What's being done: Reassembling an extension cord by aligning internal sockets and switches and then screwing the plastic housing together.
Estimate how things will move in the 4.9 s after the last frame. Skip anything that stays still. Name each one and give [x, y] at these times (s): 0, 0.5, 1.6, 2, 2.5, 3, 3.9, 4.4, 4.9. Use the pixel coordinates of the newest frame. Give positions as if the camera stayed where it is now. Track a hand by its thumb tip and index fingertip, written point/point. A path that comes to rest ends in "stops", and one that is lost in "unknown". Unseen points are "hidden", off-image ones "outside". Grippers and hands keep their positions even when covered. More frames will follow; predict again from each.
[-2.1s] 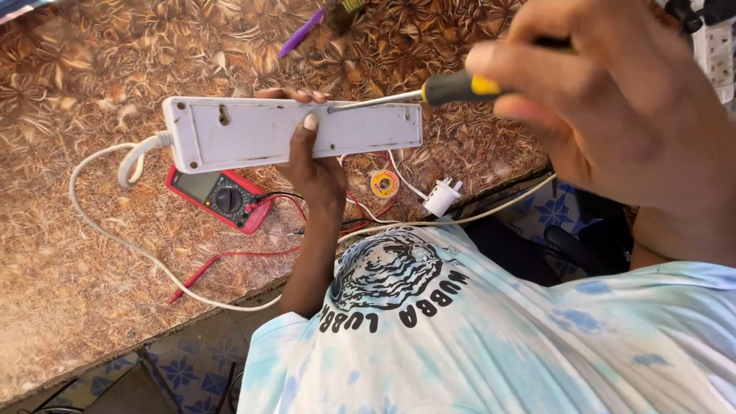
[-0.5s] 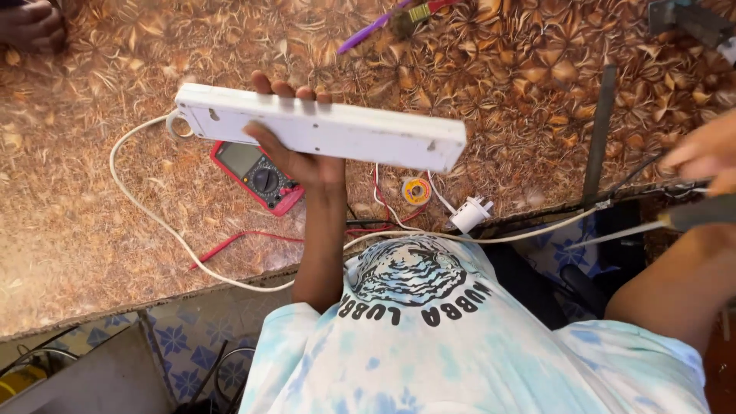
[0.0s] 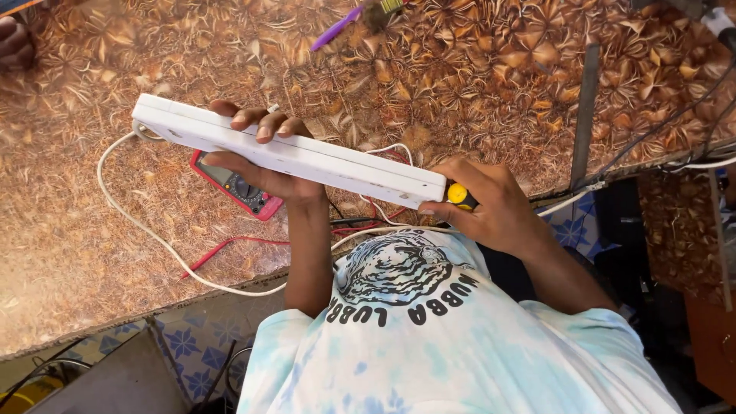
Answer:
white power strip with cord: [290, 153] [277, 86] [273, 100] [275, 105] [273, 120] [269, 120] [271, 106] [272, 103] [265, 98]
black and yellow screwdriver: [459, 195] [450, 137] [504, 118] [464, 181] [459, 187] [447, 183] [552, 218] [487, 219] [514, 193]
small metal screw: hidden hidden hidden [428, 172] [424, 178] [419, 176] [410, 172] [385, 178] [385, 166]
left hand: [210, 159]/[213, 104] [385, 128]/[383, 80] [397, 145]/[391, 98] [403, 147]/[394, 100] [411, 153]/[398, 105] [410, 151]/[395, 104] [401, 139]/[386, 101] [400, 139]/[385, 101] [383, 129]/[364, 102]
right hand: [424, 208]/[426, 177] [417, 139]/[417, 142] [495, 119]/[494, 116] [436, 174]/[438, 171] [430, 181]/[432, 178] [422, 179]/[428, 176] [701, 324]/[630, 263] [561, 270]/[568, 227] [531, 219]/[559, 173]

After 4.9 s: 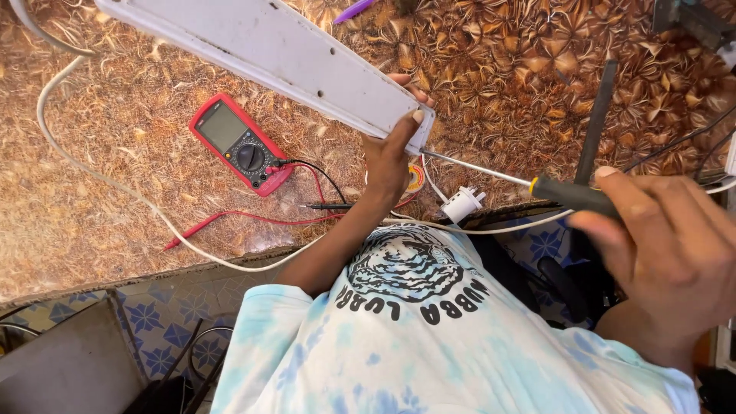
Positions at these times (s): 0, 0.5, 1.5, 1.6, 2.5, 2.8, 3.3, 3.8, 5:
white power strip with cord: [301, 62] [290, 53] [310, 44] [310, 44] [318, 32] [319, 29] [321, 37] [317, 43] [405, 80]
black and yellow screwdriver: [554, 192] [550, 179] [547, 181] [541, 186] [562, 162] [559, 167] [545, 178] [549, 178] hidden
left hand: [420, 112]/[404, 82] [414, 108]/[398, 80] [416, 112]/[405, 90] [418, 116]/[403, 85] [423, 110]/[408, 77] [424, 111]/[415, 87] [424, 114]/[412, 82] [420, 124]/[396, 110] [358, 85]/[336, 43]
right hand: [572, 219]/[604, 177] [598, 211]/[627, 158] [601, 202]/[630, 147] [598, 195]/[599, 152] [611, 180]/[637, 139] [608, 193]/[640, 134] [609, 184]/[602, 159] [587, 183]/[600, 159] unknown

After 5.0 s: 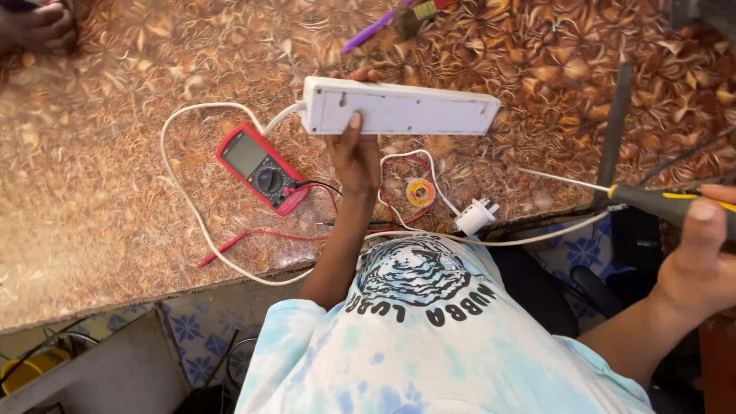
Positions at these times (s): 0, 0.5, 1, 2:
white power strip with cord: [403, 109] [381, 117] [383, 124] [439, 129]
black and yellow screwdriver: hidden hidden [650, 173] [637, 84]
left hand: [358, 118]/[337, 81] [331, 118]/[314, 79] [341, 129]/[325, 76] [372, 140]/[369, 134]

